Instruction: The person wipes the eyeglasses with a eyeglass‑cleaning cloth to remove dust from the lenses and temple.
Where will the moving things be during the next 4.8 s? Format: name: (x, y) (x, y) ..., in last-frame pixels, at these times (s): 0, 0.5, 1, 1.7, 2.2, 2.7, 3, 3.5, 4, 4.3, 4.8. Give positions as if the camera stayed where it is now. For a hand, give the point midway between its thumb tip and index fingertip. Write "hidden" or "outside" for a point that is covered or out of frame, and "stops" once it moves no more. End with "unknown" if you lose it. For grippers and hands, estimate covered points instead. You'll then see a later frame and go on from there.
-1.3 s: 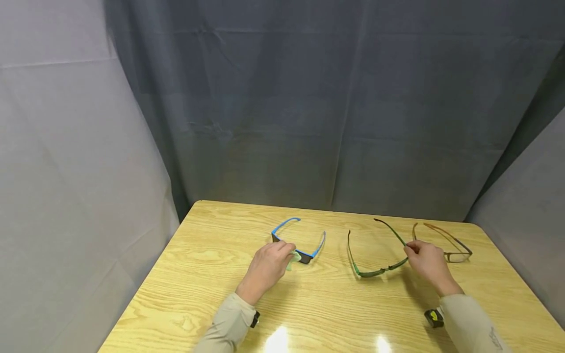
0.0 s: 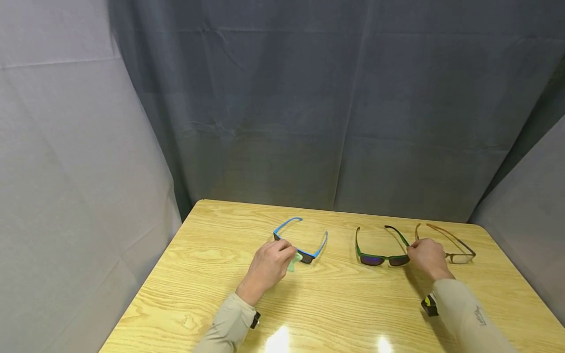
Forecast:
light green cleaning cloth: (295, 260) (294, 260) (294, 260) (290, 258) (281, 253) (275, 254) (273, 252) (269, 246) (269, 244) (268, 245) (265, 239)
left hand: (304, 252) (305, 252) (303, 251) (298, 248) (287, 244) (281, 242) (281, 243) (277, 241) (276, 241) stops
right hand: (413, 248) (416, 251) (418, 248) (406, 233) (363, 241) (334, 253) (325, 254) (319, 257) (321, 257) (321, 256) (328, 246)

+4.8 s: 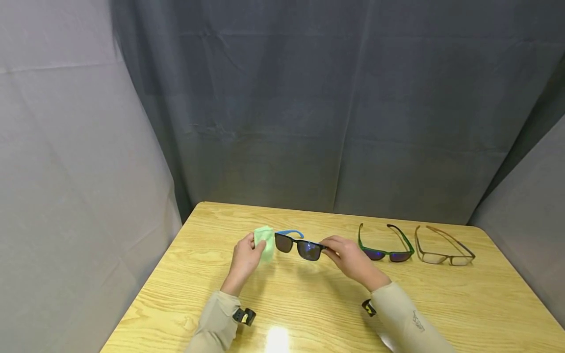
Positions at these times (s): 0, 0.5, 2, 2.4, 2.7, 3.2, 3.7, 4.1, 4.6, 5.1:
blue-framed sunglasses: (296, 242) (308, 240) (316, 240) (319, 240) (319, 238) (319, 236) (320, 237) (320, 241) (323, 247) (325, 253)
light green cleaning cloth: (265, 240) (267, 238) (286, 227) (289, 228) (296, 232) (301, 235) (302, 234) (303, 235) (307, 236) (309, 237)
left hand: (273, 239) (278, 236) (297, 234) (299, 234) (301, 234) (308, 237) (312, 238) (315, 241) (319, 243) (322, 243)
right hand: (328, 248) (343, 246) (353, 253) (355, 253) (356, 252) (356, 250) (355, 252) (354, 252) (352, 255) (350, 257)

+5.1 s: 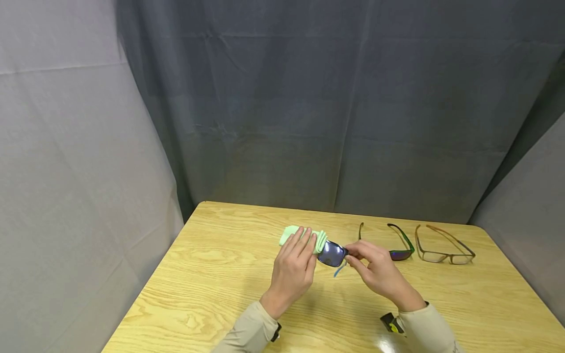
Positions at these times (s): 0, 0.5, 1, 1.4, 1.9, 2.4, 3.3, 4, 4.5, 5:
blue-framed sunglasses: (325, 248) (328, 249) (331, 251) (334, 252) (335, 252) (335, 253) (339, 259) (342, 263) (342, 266) (338, 254)
light green cleaning cloth: (310, 235) (313, 236) (314, 239) (314, 240) (314, 241) (314, 241) (317, 243) (319, 247) (320, 249) (314, 246)
left hand: (322, 241) (324, 244) (327, 248) (328, 250) (331, 253) (331, 250) (340, 254) (342, 260) (343, 264) (335, 259)

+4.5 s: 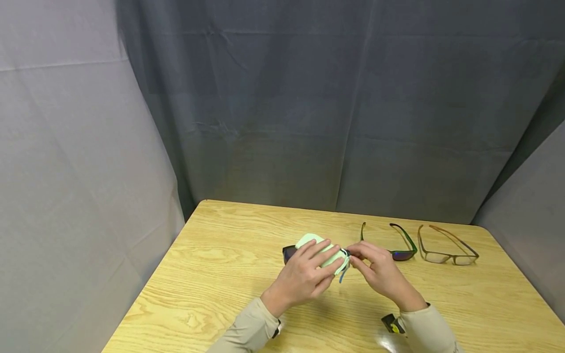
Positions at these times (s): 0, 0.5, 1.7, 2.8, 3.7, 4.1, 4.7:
blue-framed sunglasses: (344, 267) (340, 255) (320, 247) (315, 255) (318, 254) stops
light green cleaning cloth: (322, 249) (316, 246) (292, 235) (285, 236) (289, 238) stops
left hand: (346, 264) (337, 259) (301, 236) stops
right hand: (353, 254) (353, 253) (359, 250) (354, 252) (356, 251) (357, 251) (362, 247)

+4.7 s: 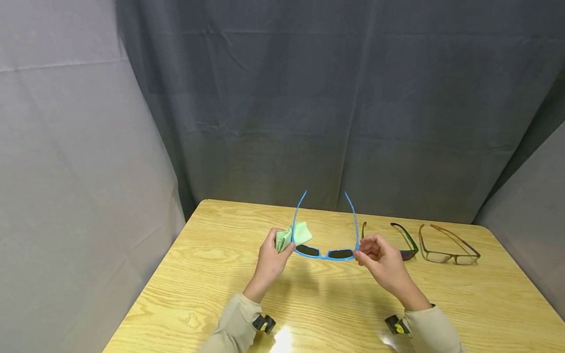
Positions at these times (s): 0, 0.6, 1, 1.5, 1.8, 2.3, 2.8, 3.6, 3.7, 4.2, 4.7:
light green cleaning cloth: (293, 236) (292, 233) (284, 234) (291, 240) (296, 239) (306, 243) stops
left hand: (300, 237) (299, 237) (294, 232) (303, 237) (307, 241) (316, 247) (316, 251) (319, 253) (320, 254) (322, 253) (318, 249)

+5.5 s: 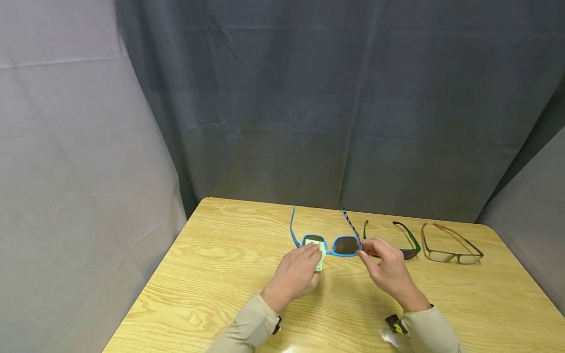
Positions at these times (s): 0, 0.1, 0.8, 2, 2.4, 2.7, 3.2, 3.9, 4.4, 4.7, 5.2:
blue-framed sunglasses: (330, 251) (330, 252) (334, 251) (343, 253) (341, 253) (341, 254) (342, 253) (302, 251) (304, 253) (304, 253) (308, 252)
light green cleaning cloth: (317, 251) (318, 253) (324, 249) (331, 253) (329, 251) (330, 252) (333, 253) (336, 254) (339, 258) (342, 261) (341, 265)
left hand: (325, 258) (325, 260) (330, 251) (339, 262) (338, 258) (339, 258) (341, 259) (345, 260) (347, 263) (348, 265) (349, 268)

